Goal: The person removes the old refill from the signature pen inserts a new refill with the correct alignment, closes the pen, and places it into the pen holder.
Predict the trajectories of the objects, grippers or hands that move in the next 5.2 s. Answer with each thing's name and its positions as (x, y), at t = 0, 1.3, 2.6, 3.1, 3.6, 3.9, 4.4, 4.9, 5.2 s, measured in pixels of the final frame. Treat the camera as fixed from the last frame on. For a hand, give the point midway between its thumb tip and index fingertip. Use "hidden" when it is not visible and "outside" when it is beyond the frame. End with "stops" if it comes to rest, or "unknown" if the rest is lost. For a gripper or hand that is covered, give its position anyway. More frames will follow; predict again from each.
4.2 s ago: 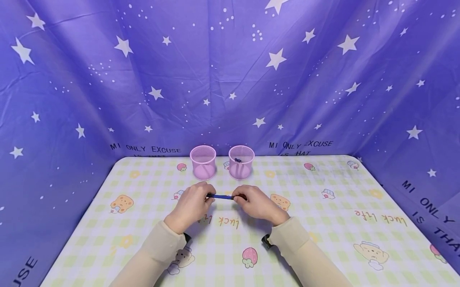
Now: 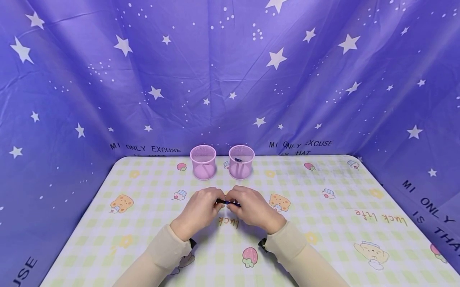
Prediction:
blue and black signature pen: (228, 202) (229, 199) (236, 191) (238, 189) (239, 187) (239, 186) (241, 184) stops
left hand: (229, 204) (222, 196) (224, 191) (227, 187) (233, 183) (235, 178) (236, 174) (236, 169) (238, 167)
right hand: (232, 204) (235, 202) (243, 195) (245, 193) (246, 191) (247, 190) (248, 189) stops

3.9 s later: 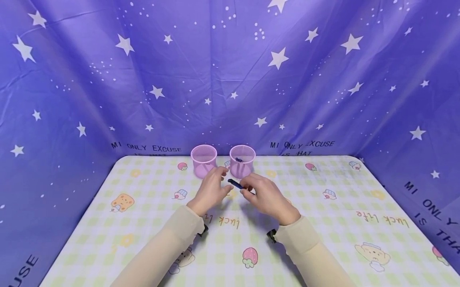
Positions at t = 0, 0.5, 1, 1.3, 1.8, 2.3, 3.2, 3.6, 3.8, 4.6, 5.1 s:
left hand: (236, 178) (236, 174) (237, 169) (239, 167) (239, 164) (241, 163) (244, 160) stops

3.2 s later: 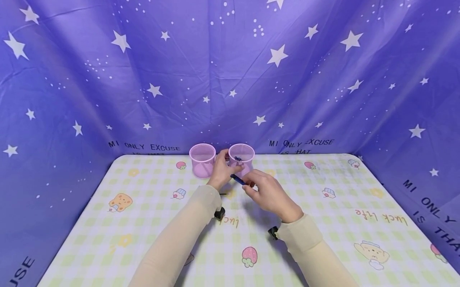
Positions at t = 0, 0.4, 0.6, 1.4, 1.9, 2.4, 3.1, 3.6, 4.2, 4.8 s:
blue and black signature pen: (242, 182) (242, 182) (243, 182) (244, 179) (244, 179) (244, 178) (245, 176) (242, 167) (249, 153) (249, 151)
right hand: (250, 186) (250, 186) (250, 186) (251, 185) (251, 184) (251, 184) (252, 183) (250, 174) (254, 155) (255, 152)

